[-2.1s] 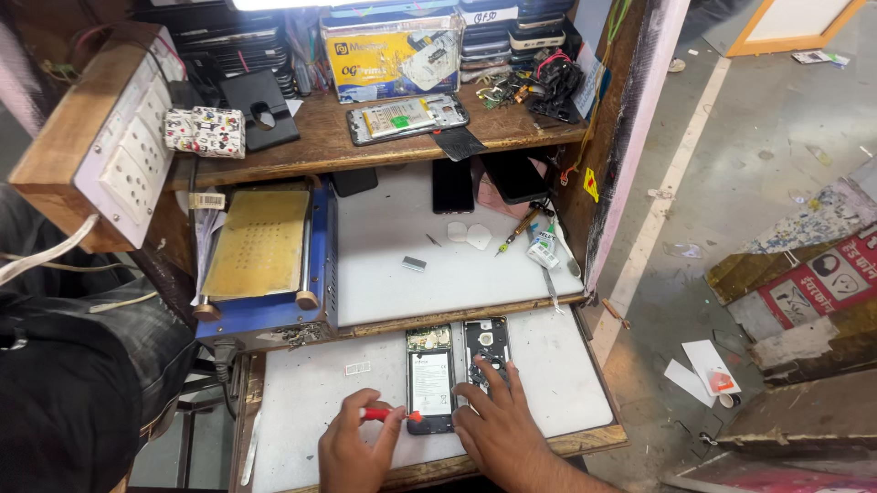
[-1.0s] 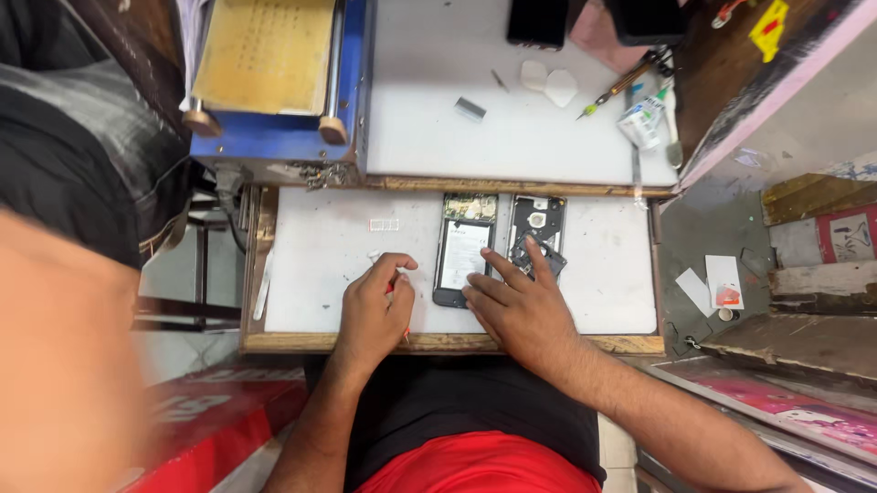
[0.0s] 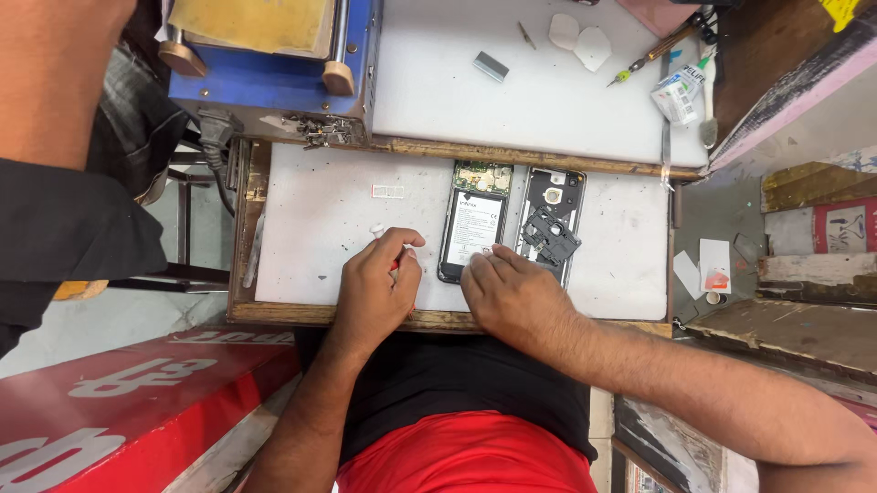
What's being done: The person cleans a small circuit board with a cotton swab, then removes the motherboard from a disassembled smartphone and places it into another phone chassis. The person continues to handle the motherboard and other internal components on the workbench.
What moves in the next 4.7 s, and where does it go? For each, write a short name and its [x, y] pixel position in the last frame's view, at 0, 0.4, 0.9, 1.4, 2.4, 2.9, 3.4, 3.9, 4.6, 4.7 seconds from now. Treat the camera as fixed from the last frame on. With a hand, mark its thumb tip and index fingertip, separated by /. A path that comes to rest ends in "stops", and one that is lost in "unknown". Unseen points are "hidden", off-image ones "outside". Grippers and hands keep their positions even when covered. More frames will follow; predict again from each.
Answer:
red precision screwdriver: [397, 267] [399, 269] [397, 264] [388, 226] [383, 255] stops
small green circuit board: hidden [474, 281] [474, 281] [474, 281] [474, 281] [487, 283] [495, 289] [492, 287] [442, 304] [434, 310]
small black phone speaker cover: [452, 274] [501, 246] [536, 257] [531, 258] [538, 267] stops
left hand: [410, 255]/[419, 241] [412, 257]/[421, 243] [422, 254]/[423, 219] [415, 248]/[407, 215] [468, 297]/[464, 280] [470, 295]/[467, 292] [476, 298]/[485, 287] [483, 297]/[487, 286] [423, 304]/[427, 298] [418, 316]/[422, 307]
right hand: [482, 286]/[478, 269] [519, 256]/[519, 248] [556, 257]/[558, 256] [558, 259]/[559, 251] [515, 295]/[506, 264] [518, 299]/[502, 270] [512, 297]/[502, 274] [507, 294]/[502, 283] [491, 310]/[494, 279] [490, 319]/[493, 290]

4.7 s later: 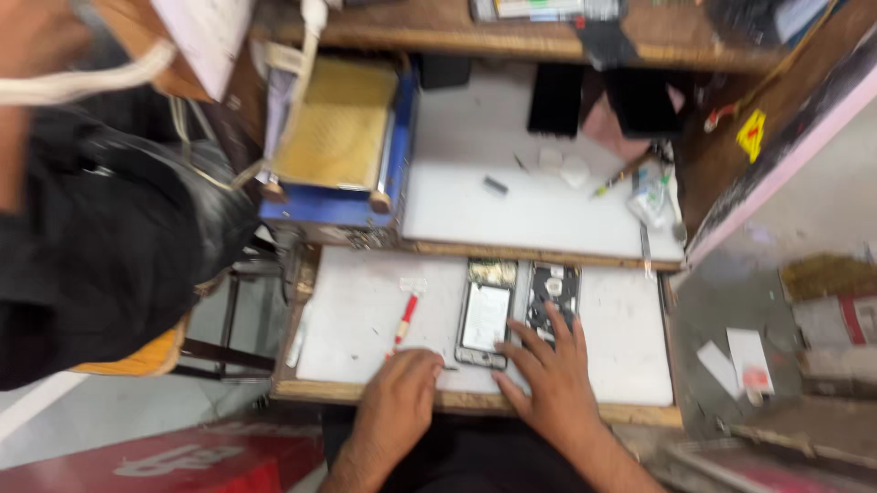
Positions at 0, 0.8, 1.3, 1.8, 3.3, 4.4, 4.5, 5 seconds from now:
small green circuit board: [447, 367] [445, 381] hidden hidden [522, 356] [511, 365] stops
white toothbrush: [674, 200] [674, 200] [674, 200] [674, 200] [674, 200] [674, 200] [674, 200] [704, 180]
left hand: [432, 372]/[436, 364] [434, 371]/[438, 366] [455, 361]/[455, 354] [460, 364]/[461, 353] [541, 118]/[525, 73] [477, 122]/[488, 56] [481, 124]/[491, 59] [691, 233]/[703, 222]
right hand: [499, 378]/[501, 349] [499, 392]/[493, 365] [504, 403]/[502, 384] [504, 384]/[516, 374] [525, 351]/[513, 330] [510, 367]/[499, 350] stops

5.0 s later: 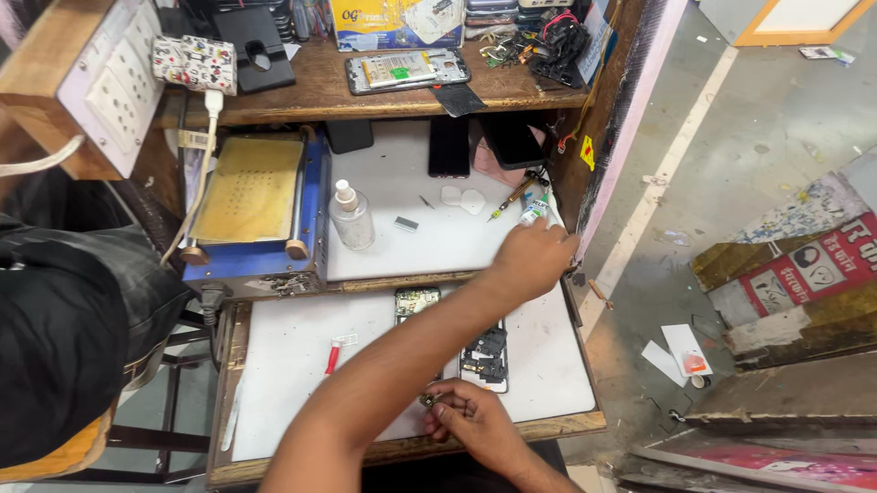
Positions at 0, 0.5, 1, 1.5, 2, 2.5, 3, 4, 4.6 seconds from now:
small green circuit board: [429, 400] [433, 404] [422, 408] [426, 409] [435, 395] [438, 380] [438, 415] [463, 409] [467, 407]
white toothbrush: [558, 216] [459, 199] [330, 175] [283, 246] [286, 227] [403, 480] [419, 415] [451, 417] [456, 418]
left hand: [557, 258]/[563, 248] [562, 204]/[563, 191] [335, 171]/[334, 164] [349, 196]/[347, 190] [350, 185]/[348, 180] [384, 418]/[391, 402] [421, 419]/[422, 414] [419, 447]/[444, 395] [426, 446]/[447, 389]
right hand: [439, 408]/[429, 394] [439, 412]/[430, 400] [432, 417]/[420, 403] [436, 418]/[424, 404] [440, 398]/[436, 394] [449, 383]/[443, 377] [448, 421]/[438, 391] [493, 356]/[455, 338] [493, 342]/[456, 320]

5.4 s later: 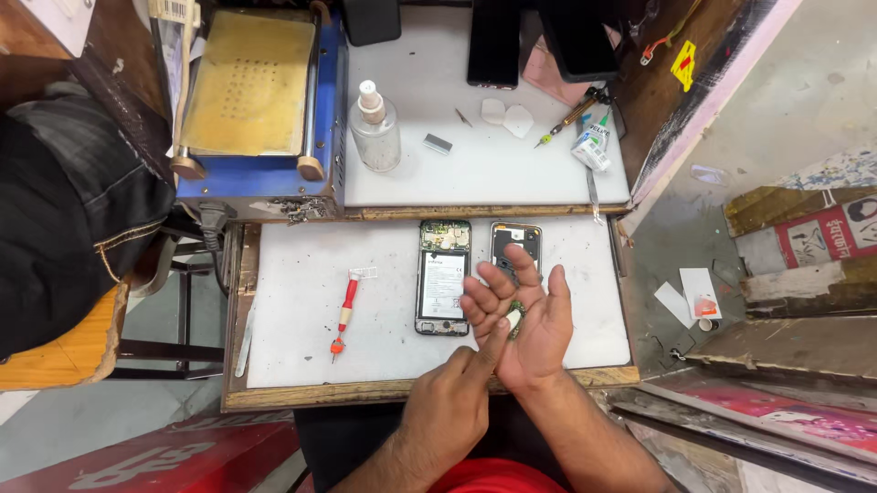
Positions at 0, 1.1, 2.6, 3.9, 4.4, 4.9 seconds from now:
white toothbrush: [496, 342] [498, 318] [481, 337] [509, 336] [507, 338] [504, 353]
right hand: [561, 270]/[515, 253] [553, 267]/[495, 259] [578, 265]/[525, 247] [565, 269]/[524, 243] [576, 267]/[523, 245] [585, 250]/[540, 232]

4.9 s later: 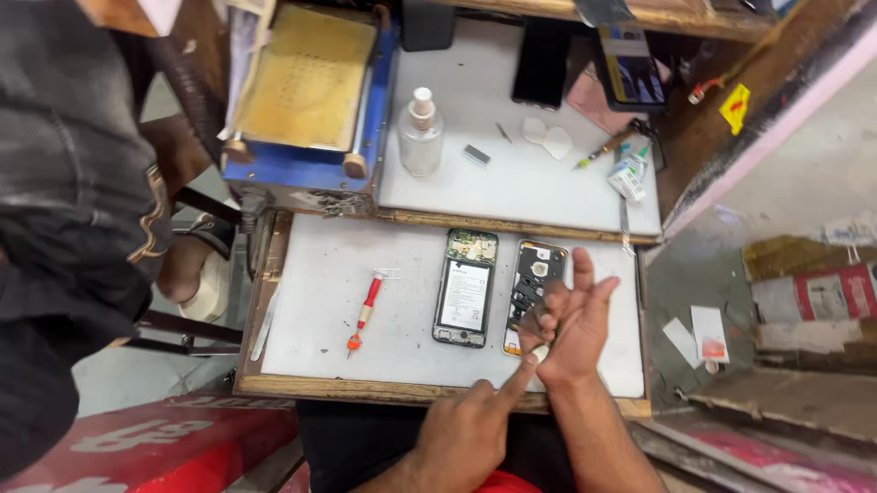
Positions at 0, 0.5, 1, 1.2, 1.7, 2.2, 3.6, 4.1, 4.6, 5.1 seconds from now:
small green circuit board: hidden hidden [554, 338] [552, 338] [549, 337] [546, 337] [533, 353] [528, 338] [523, 347] [550, 355]
white toothbrush: [522, 371] [530, 350] [532, 371] [540, 355] [534, 360] [489, 366] [510, 361] [502, 349] [488, 349] [510, 349]
left hand: [500, 406]/[529, 353] [511, 383]/[537, 337] [518, 396]/[542, 342] [517, 400]/[540, 349] [511, 396]/[539, 345] [496, 381]/[495, 332] [527, 375]/[514, 354] [503, 365]/[500, 336] [503, 360]/[499, 336] [528, 369]/[520, 350]
right hand: [615, 279]/[571, 256] [616, 294]/[559, 269] [611, 292]/[564, 267] [607, 298]/[563, 282] [598, 295]/[550, 284] [624, 281]/[572, 249] [604, 298]/[560, 272] [598, 294]/[552, 277] [592, 301]/[541, 282] [605, 306]/[561, 284]

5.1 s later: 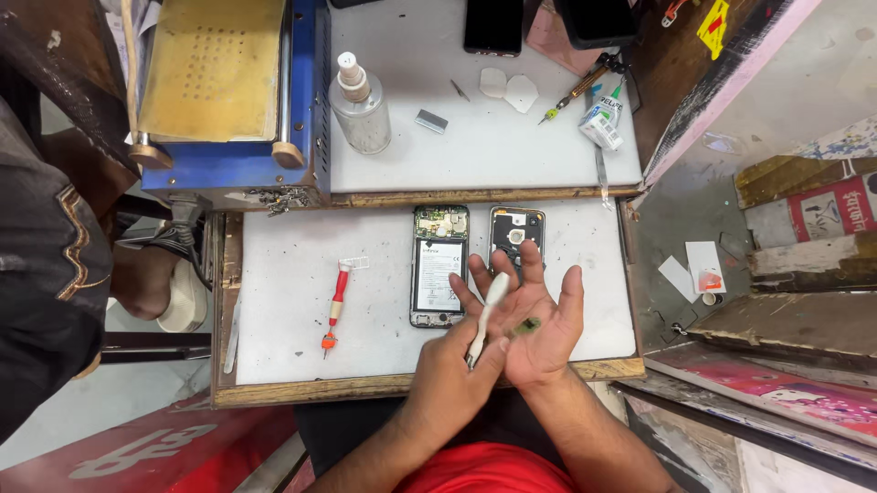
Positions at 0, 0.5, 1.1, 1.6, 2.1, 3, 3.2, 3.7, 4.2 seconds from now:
small green circuit board: [525, 327] hidden hidden hidden [536, 315] [498, 301] [490, 306] [480, 319] [481, 324]
white toothbrush: [481, 329] [510, 334] [512, 333] [493, 343] [474, 354] [334, 277] [288, 280] [284, 301] [284, 301]
clear spray bottle: [359, 108] [359, 108] [359, 108] [359, 108] [359, 108] [359, 108] [359, 108] [357, 114] [393, 344]
left hand: [504, 344]/[495, 325] [494, 363]/[516, 318] [501, 370]/[516, 318] [484, 338]/[507, 299] [469, 378]/[471, 334] [345, 311]/[334, 274] [301, 296]/[281, 266] [401, 125]/[327, 59] [436, 361]/[387, 305]
right hand: [579, 268]/[528, 251] [544, 272]/[508, 259] [568, 273]/[506, 277] [580, 244]/[503, 222] [593, 257]/[541, 244] [503, 311]/[495, 287] [495, 316]/[487, 288] [488, 331]/[481, 307] [497, 328]/[486, 314]

